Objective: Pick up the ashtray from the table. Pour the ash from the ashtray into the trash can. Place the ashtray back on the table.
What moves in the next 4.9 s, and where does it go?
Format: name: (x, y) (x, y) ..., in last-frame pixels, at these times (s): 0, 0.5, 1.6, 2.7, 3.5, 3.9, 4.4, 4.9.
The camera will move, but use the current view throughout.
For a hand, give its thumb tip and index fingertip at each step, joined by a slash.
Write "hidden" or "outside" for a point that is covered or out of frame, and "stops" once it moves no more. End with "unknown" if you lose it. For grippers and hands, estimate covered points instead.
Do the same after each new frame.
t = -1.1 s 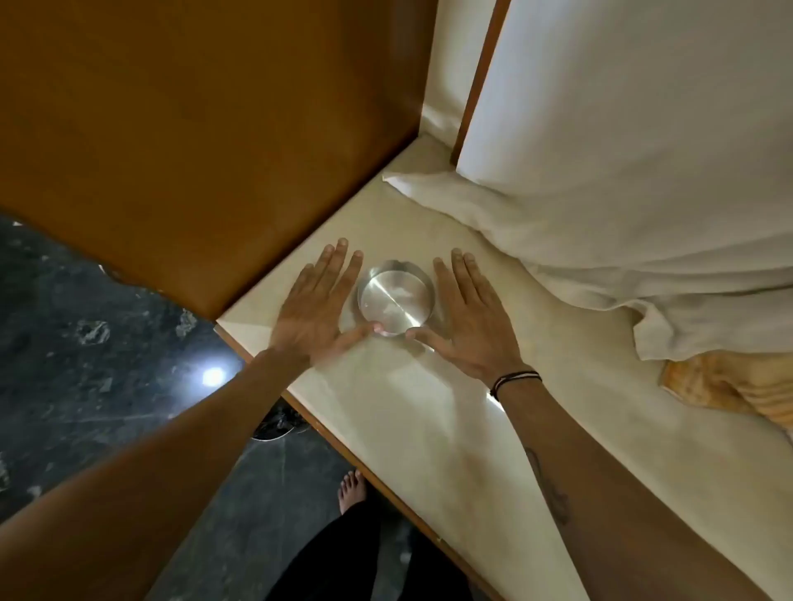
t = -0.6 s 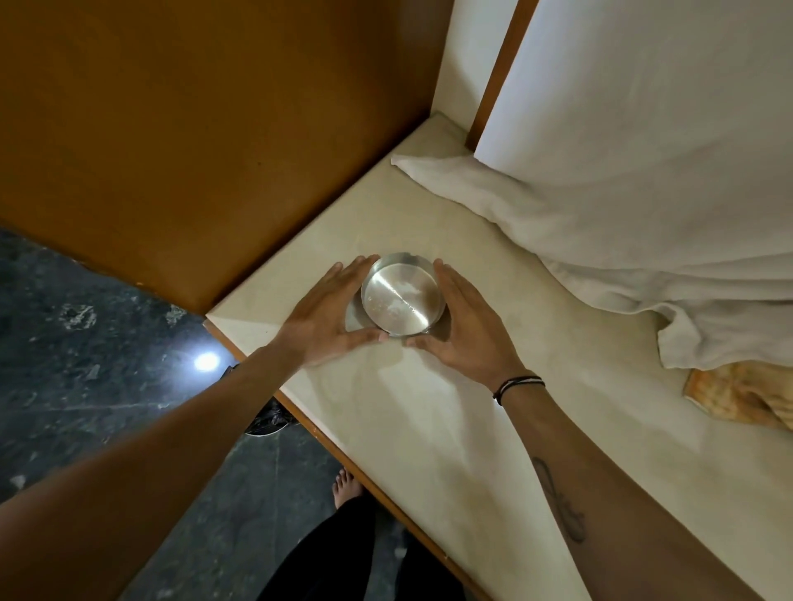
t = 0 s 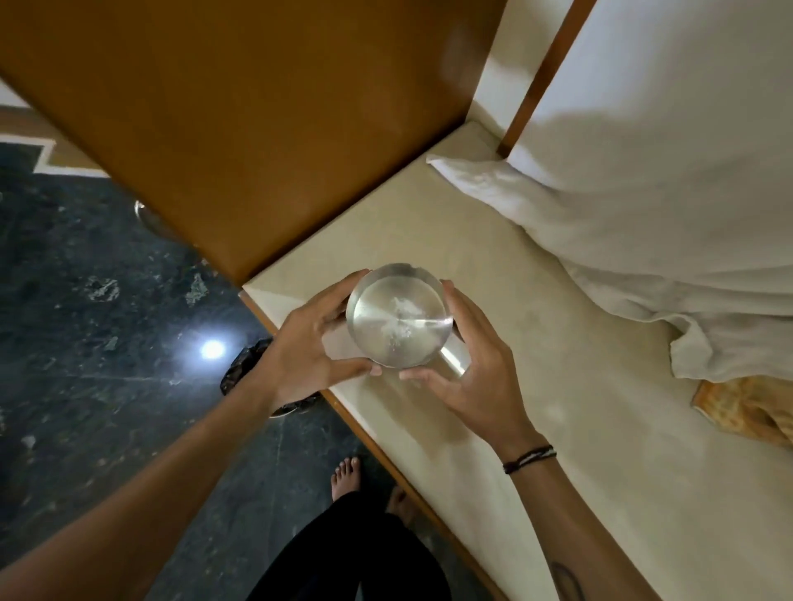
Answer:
round steel ashtray: (399, 316) (317, 400) (244, 409) (271, 375) (269, 371) (270, 374) (270, 380) (265, 373)
left hand: (378, 371)/(375, 274) (302, 454)/(280, 359) (225, 437)/(226, 394) (260, 369)/(262, 370) (259, 372)/(260, 379) (259, 374)/(262, 378) (257, 379)/(262, 382) (253, 375)/(256, 381)
right hand: (401, 370)/(448, 286) (327, 461)/(361, 362) (249, 426)/(273, 388) (288, 375)/(293, 374) (263, 402)/(267, 362) (250, 404)/(266, 362) (240, 406)/(262, 354) (250, 418)/(268, 372)

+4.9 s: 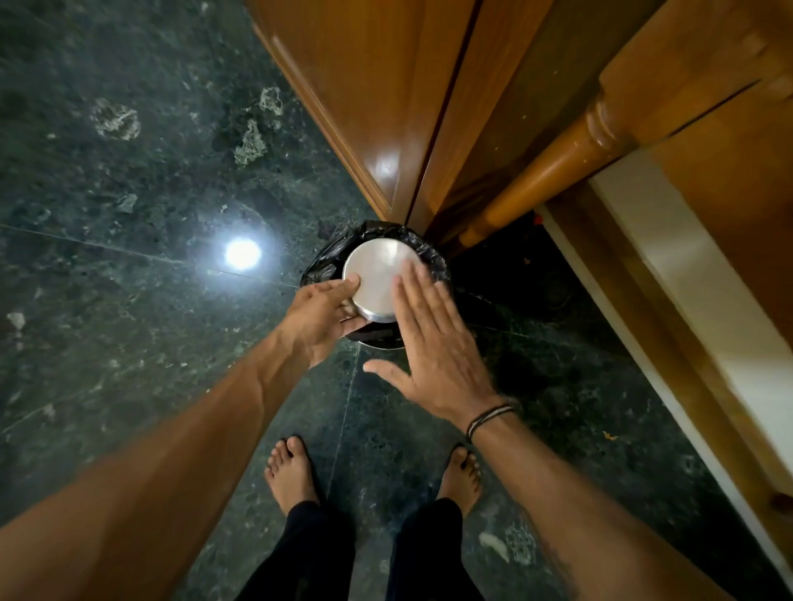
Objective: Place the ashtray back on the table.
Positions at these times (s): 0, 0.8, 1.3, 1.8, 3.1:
round steel ashtray: (382, 280) (392, 291) (392, 285) (414, 269) outside
left hand: (361, 280)/(365, 291) (365, 290)/(367, 295) (361, 268)/(370, 266) (359, 320)/(358, 209) outside
right hand: (368, 356)/(405, 276) (423, 276)/(429, 289) (422, 260)/(420, 275) (469, 361)/(511, 222) outside

